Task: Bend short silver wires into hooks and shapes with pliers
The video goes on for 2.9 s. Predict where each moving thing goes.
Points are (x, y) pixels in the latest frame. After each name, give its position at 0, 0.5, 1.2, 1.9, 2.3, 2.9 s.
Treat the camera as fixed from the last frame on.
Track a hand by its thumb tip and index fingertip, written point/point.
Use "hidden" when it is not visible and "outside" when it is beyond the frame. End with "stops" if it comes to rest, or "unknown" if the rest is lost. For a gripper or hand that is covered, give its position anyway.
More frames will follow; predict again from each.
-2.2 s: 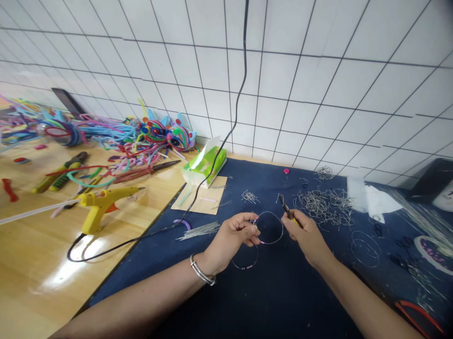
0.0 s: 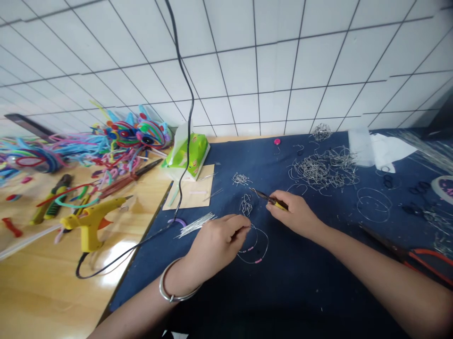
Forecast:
yellow-handled pliers: (274, 201) (271, 207) (281, 197) (294, 207) (294, 206) (285, 215)
wire hoop with pink beads: (255, 245) (248, 230) (249, 238) (248, 239) (249, 241) (250, 245)
small silver wire hook: hidden hidden (267, 197) (270, 206) (270, 209) (263, 217)
left hand: (245, 229)/(253, 229) (241, 217)/(243, 220) (241, 224)/(246, 227) (240, 225)/(246, 228) (241, 226)/(248, 230) (244, 227)/(248, 231)
right hand: (271, 207)/(271, 208) (269, 211)/(269, 210) (290, 198)/(291, 199) (301, 210)/(303, 206) (300, 209)/(303, 206) (289, 217)/(293, 213)

